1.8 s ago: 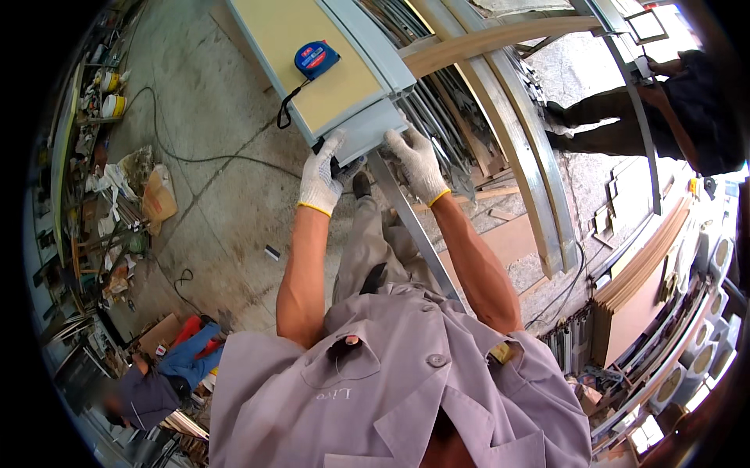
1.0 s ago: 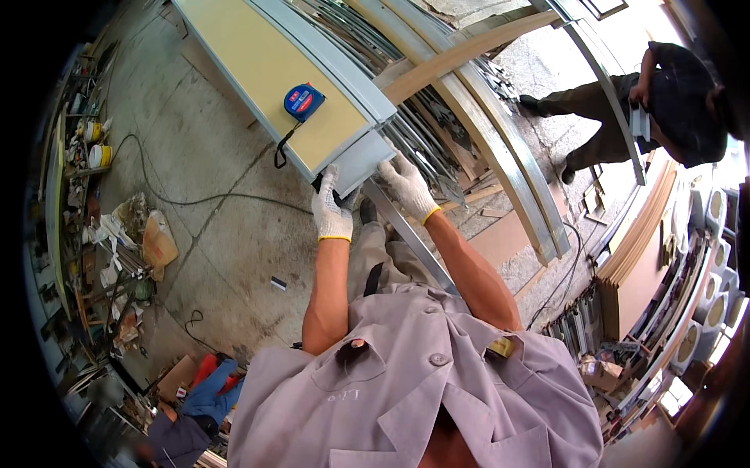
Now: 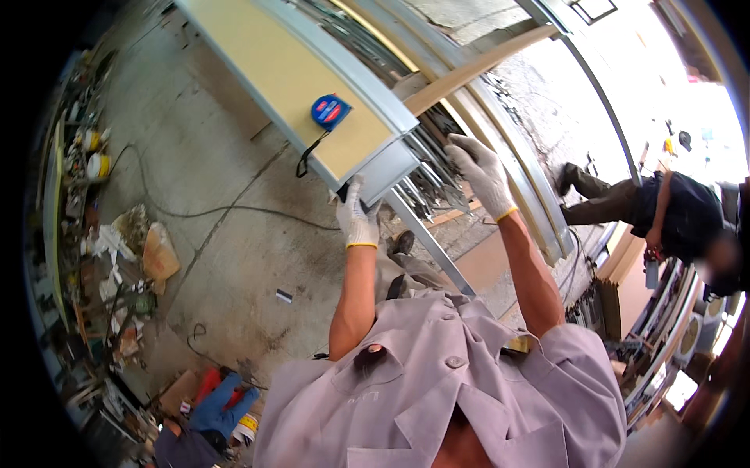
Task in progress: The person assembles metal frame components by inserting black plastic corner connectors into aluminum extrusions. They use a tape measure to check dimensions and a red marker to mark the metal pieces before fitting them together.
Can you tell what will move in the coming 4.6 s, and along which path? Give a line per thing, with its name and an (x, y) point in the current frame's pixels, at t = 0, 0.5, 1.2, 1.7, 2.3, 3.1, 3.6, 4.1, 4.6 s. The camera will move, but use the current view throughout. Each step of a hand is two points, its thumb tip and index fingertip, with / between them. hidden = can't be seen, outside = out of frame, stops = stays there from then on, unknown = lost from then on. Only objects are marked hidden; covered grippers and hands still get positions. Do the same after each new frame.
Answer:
short grey aluminum profile with black corner connector: (381, 173) (378, 171) (375, 161) (368, 163) (379, 171) (377, 178) stops
red carpenter's pencil: (374, 349) (374, 349) (374, 349) (423, 245) (462, 154) (431, 155) stops
left hand: (356, 176)/(349, 173) (356, 176)/(344, 171) (344, 167)/(346, 162) (343, 166)/(342, 165) (350, 177)/(351, 173) stops
right hand: (454, 153)/(453, 141) (373, 380)/(352, 355) (499, 352)/(465, 330) (395, 400)/(388, 387) (453, 155)/(431, 145) (406, 154)/(404, 143) stops

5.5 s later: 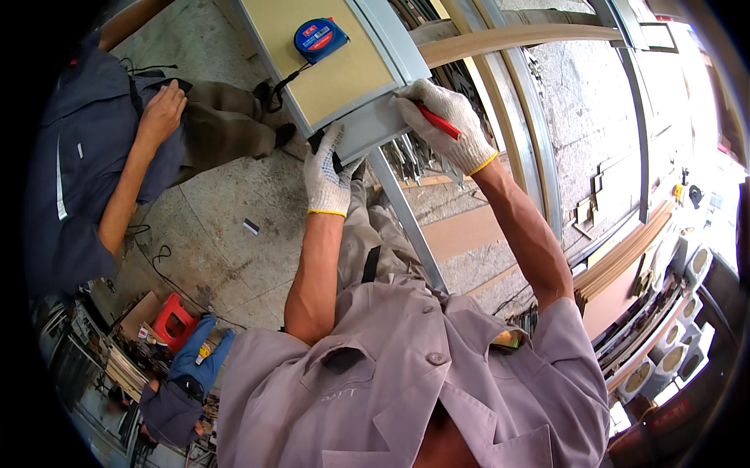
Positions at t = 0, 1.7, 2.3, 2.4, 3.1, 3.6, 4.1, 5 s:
short grey aluminum profile with black corner connector: (366, 128) (370, 120) (352, 165) (335, 171) (184, 136) (187, 111) (185, 56) outside
red carpenter's pencil: (431, 117) (486, 139) (509, 233) (503, 224) (323, 1) (298, 12) stops
left hand: (332, 128)/(333, 121) (338, 124)/(340, 116) (311, 171)/(320, 160) (294, 182)/(299, 164) (161, 152)/(166, 136) (162, 128)/(169, 120) (155, 73)/(164, 69) outside
right hand: (402, 105)/(407, 99) (438, 110)/(438, 106) (481, 185)/(479, 178) (467, 185)/(462, 182) (345, 25)/(382, 36) (339, 39)/(372, 43) outside outside

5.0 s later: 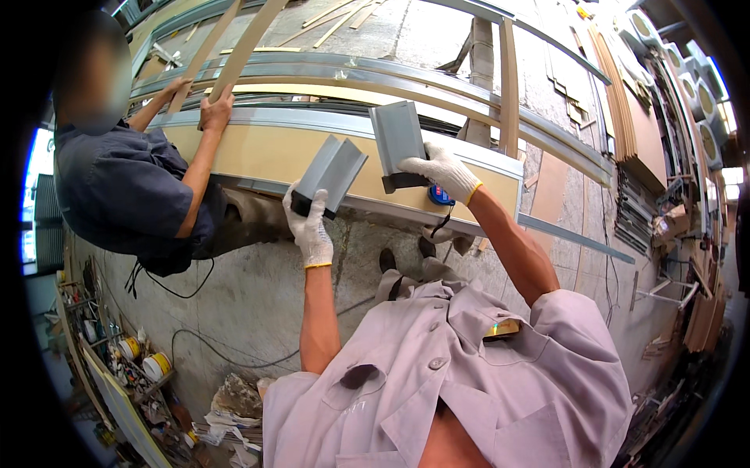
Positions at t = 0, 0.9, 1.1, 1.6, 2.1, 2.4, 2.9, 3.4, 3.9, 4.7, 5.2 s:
short grey aluminum profile with black corner connector: (329, 175) (314, 208) (370, 217) (446, 228) (467, 230) (470, 228) stops
short grey aluminum profile with black corner connector: (398, 145) (383, 165) stops
red carpenter's pencil: (477, 188) (477, 188) (465, 179) (504, 170) (531, 197) (523, 187) (518, 188) stops
left hand: (320, 192)/(299, 184) (287, 221)/(289, 214) (341, 220)/(334, 211) (426, 237)/(413, 232) (448, 242)/(445, 239) (450, 240)/(446, 238) (455, 237)/(450, 237) stops
right hand: (404, 165)/(410, 160) (398, 175)/(415, 148) (471, 193)/(478, 182) (499, 188)/(498, 183) (515, 200)/(509, 194) (502, 192)/(497, 187) stops

